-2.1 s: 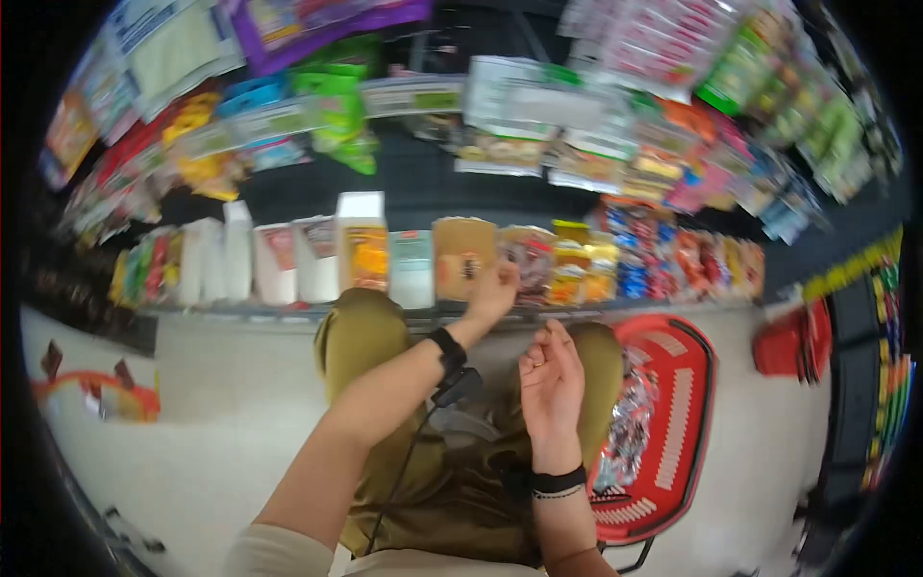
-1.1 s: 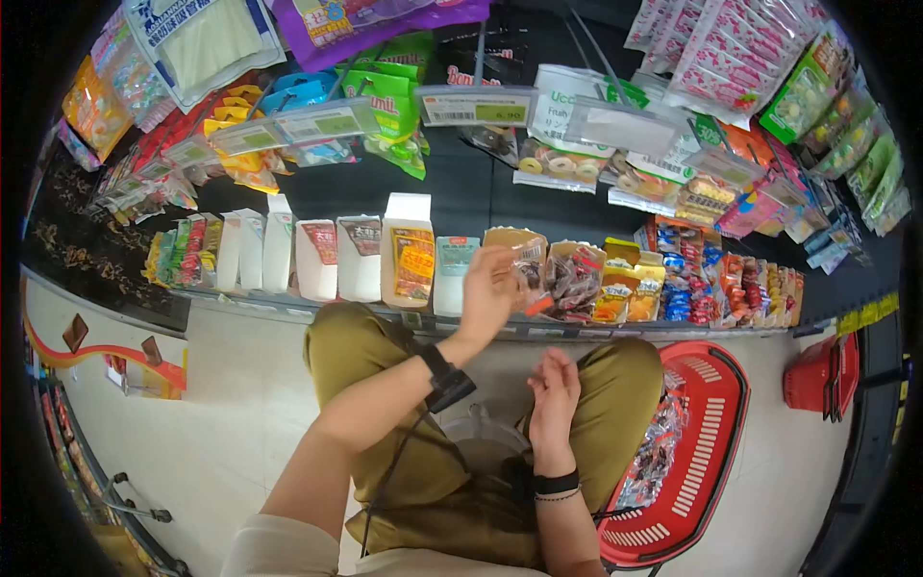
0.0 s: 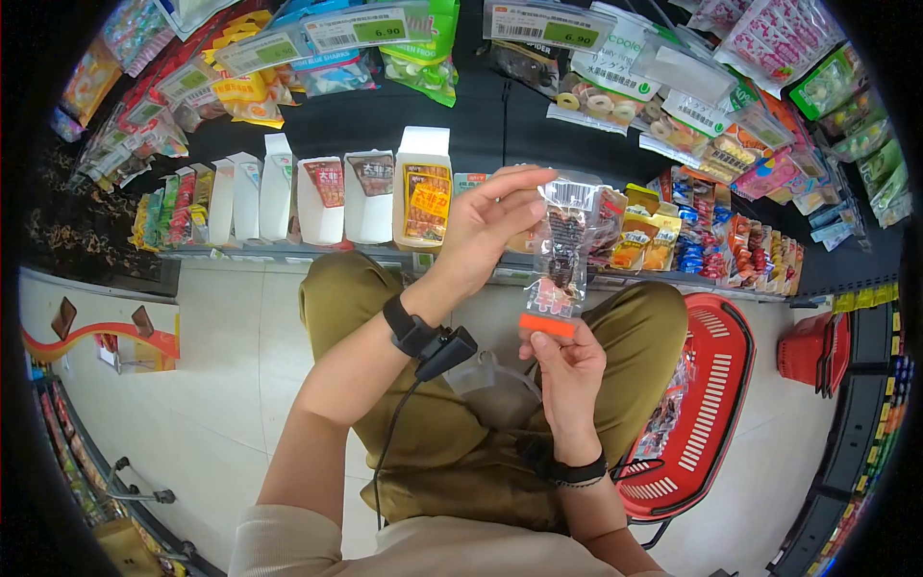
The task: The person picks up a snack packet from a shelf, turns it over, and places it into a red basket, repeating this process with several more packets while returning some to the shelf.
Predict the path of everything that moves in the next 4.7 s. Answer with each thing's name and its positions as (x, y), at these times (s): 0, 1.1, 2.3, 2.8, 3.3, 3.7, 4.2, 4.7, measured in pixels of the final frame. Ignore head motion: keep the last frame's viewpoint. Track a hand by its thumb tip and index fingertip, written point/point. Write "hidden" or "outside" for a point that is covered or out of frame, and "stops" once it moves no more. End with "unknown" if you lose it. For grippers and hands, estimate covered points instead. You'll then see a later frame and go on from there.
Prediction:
clear jerky packet with orange strip: (560, 257) (727, 394) hidden hidden hidden hidden hidden hidden
clear jerky packet with orange strip: hidden (544, 228) (551, 249) (557, 262) (559, 264) (561, 267) (551, 241) (543, 255)
left hand: (539, 208)/(548, 176) (699, 288)/(697, 268) (541, 199)/(542, 200) (547, 188)/(555, 198) (555, 177)/(555, 200) (550, 171)/(562, 197) (524, 184)/(565, 192) (534, 182)/(581, 196)
right hand: (537, 336)/(543, 323) (720, 373)/(710, 353) (585, 325)/(589, 308) (539, 345)/(532, 328) (531, 359)/(526, 337) (531, 361)/(523, 343) (564, 344)/(561, 310) (556, 346)/(549, 333)

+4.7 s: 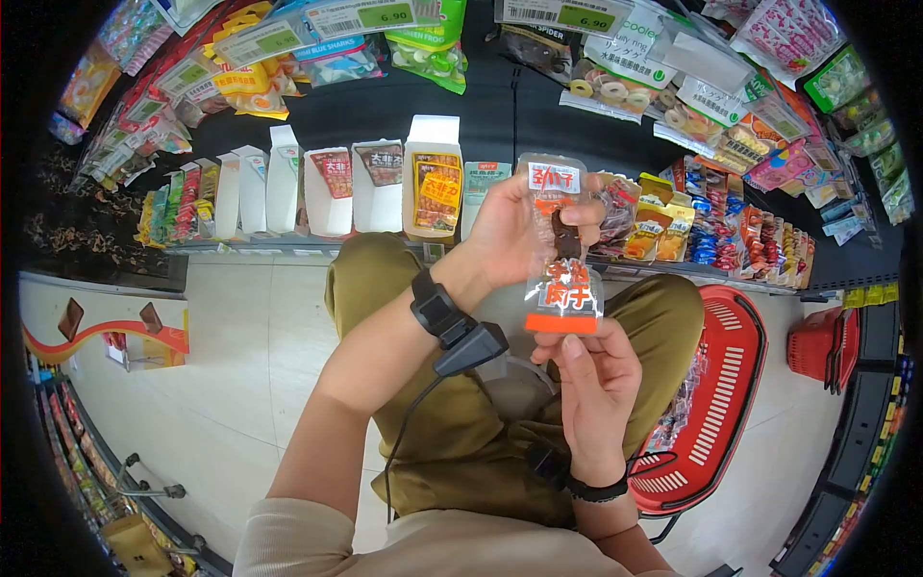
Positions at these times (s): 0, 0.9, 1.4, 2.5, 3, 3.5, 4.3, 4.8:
clear jerky packet with orange strip: (560, 244) (586, 253) (712, 384) hidden hidden hidden hidden hidden
clear jerky packet with orange strip: hidden hidden hidden (679, 403) (684, 390) (739, 365) (570, 251) (594, 233)
left hand: (550, 168)/(599, 184) (583, 189)/(626, 201) (745, 373)/(750, 369) (606, 273)/(606, 252) (598, 292)/(596, 271) (589, 315)/(591, 291) (518, 205)/(536, 200) (560, 243)/(554, 183)
right hand: (574, 339)/(566, 325) (595, 334)/(586, 321) (739, 395)/(738, 378) (674, 410)/(695, 403) (667, 398)/(682, 399) (750, 362)/(750, 349) (607, 295)/(608, 277) (659, 244)/(650, 233)

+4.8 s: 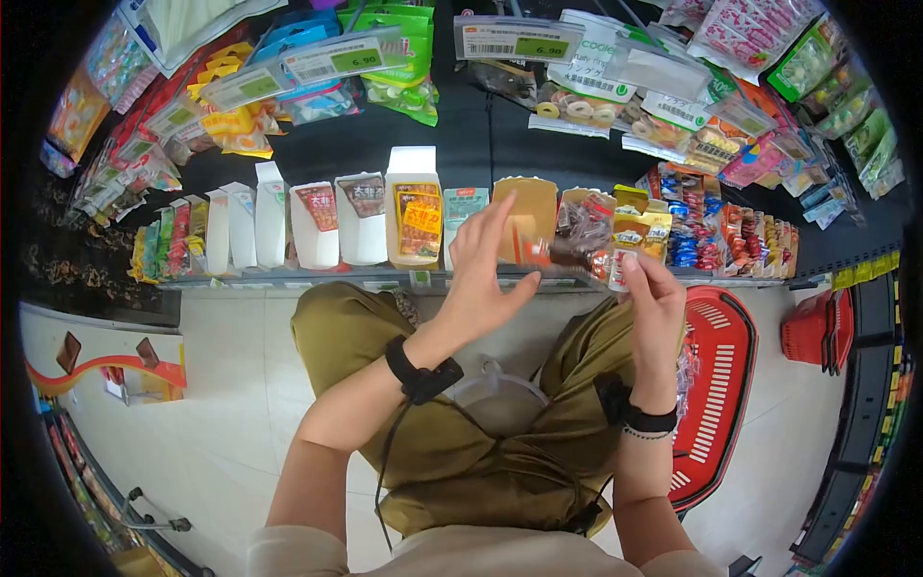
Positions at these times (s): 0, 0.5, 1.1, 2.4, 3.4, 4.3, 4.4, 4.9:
clear jerky packet with orange strip: (567, 255) (571, 240) (538, 220) (529, 206) (507, 208) stops
left hand: (535, 268)/(525, 213) (554, 258)/(551, 243) (536, 230)/(524, 204) (509, 222)/(504, 197) (503, 217)/(499, 194) (574, 306)/(573, 284) (573, 317)/(574, 296) (573, 298)/(571, 273)
right hand: (629, 260)/(620, 250) (626, 196)/(593, 216) (567, 201)/(559, 193) (548, 186)/(548, 187) (527, 203)/(522, 201) (661, 216)/(659, 207) (652, 227)/(654, 215) (628, 430)/(671, 403)

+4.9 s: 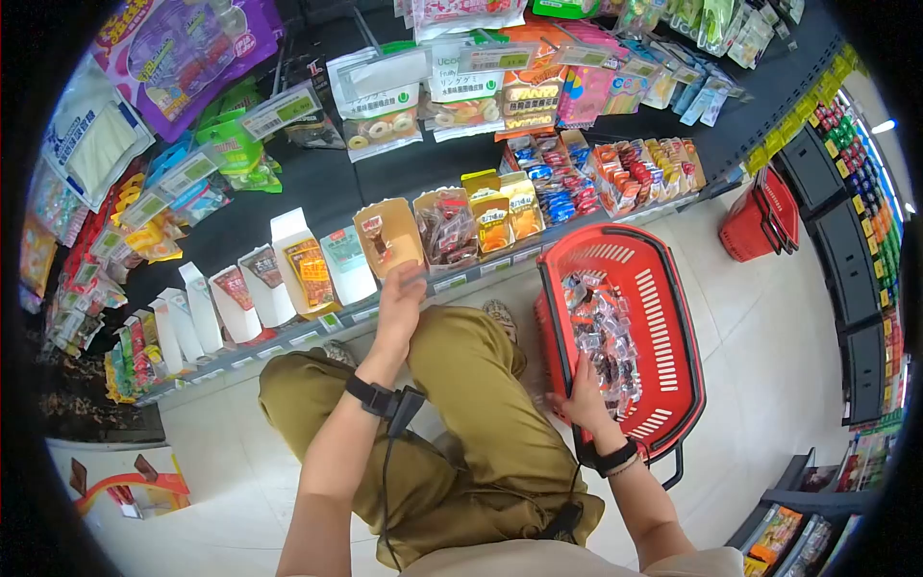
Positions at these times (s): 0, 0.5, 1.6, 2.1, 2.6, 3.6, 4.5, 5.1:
clear jerky packet with red strip: hidden hidden hidden hidden (446, 239) (447, 244) (432, 266) (427, 268)
clear jerky packet with red strip: hidden hidden hidden hidden (464, 226) (473, 223) (491, 223) (489, 229)
right hand: (559, 387)/(589, 345) (590, 385)/(608, 340) (608, 243)/(620, 208) (491, 283)/(484, 258) (485, 253)/(474, 222) (478, 261)/(467, 228) (504, 227)/(483, 220) (503, 230)/(475, 230)

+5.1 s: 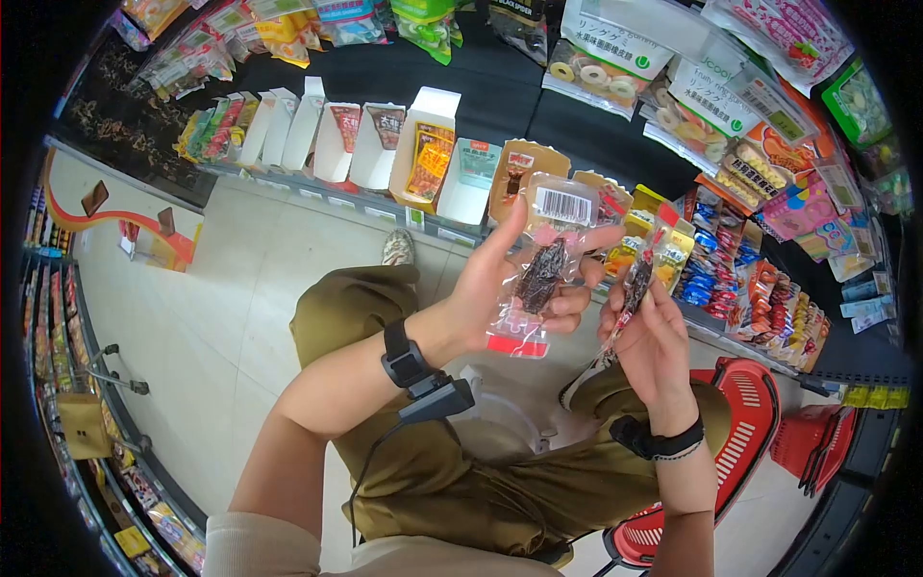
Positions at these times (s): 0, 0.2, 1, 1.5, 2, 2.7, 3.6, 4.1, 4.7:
clear jerky packet with red strip: (544, 268) (540, 267) (542, 277) (540, 275) (535, 278) (554, 290) (537, 279) (565, 282) (569, 278)
clear jerky packet with red strip: (639, 280) (637, 277) (621, 283) (617, 285) (618, 301) (610, 308) (633, 288) (612, 293) (613, 294)
left hand: (513, 191)/(611, 235) (507, 192)/(608, 231) (541, 215)/(588, 243) (542, 213)/(597, 244) (547, 227)/(590, 245) (584, 316)/(605, 273) (555, 231)/(582, 254) (562, 246)/(569, 243) (568, 249)/(574, 239)
right hand: (652, 295)/(624, 267) (646, 293)/(629, 258) (616, 314)/(620, 267) (609, 320)/(614, 271) (623, 312)/(629, 281) (633, 316)/(621, 300) (637, 289)/(642, 263) (614, 296)/(613, 270) (614, 298)/(614, 268)

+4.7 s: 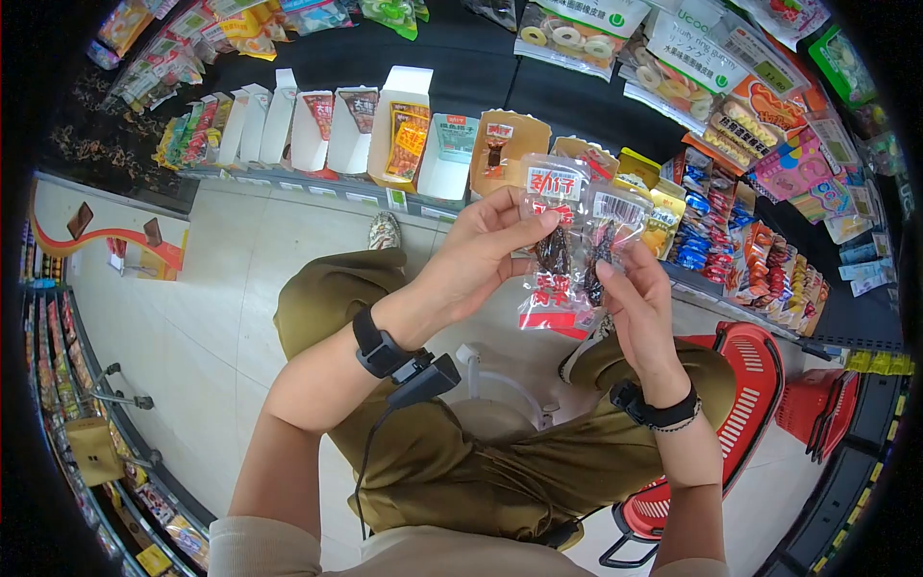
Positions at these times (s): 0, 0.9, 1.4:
right hand: (603, 264)/(601, 232) (599, 268)/(597, 248) (593, 270)/(587, 248)

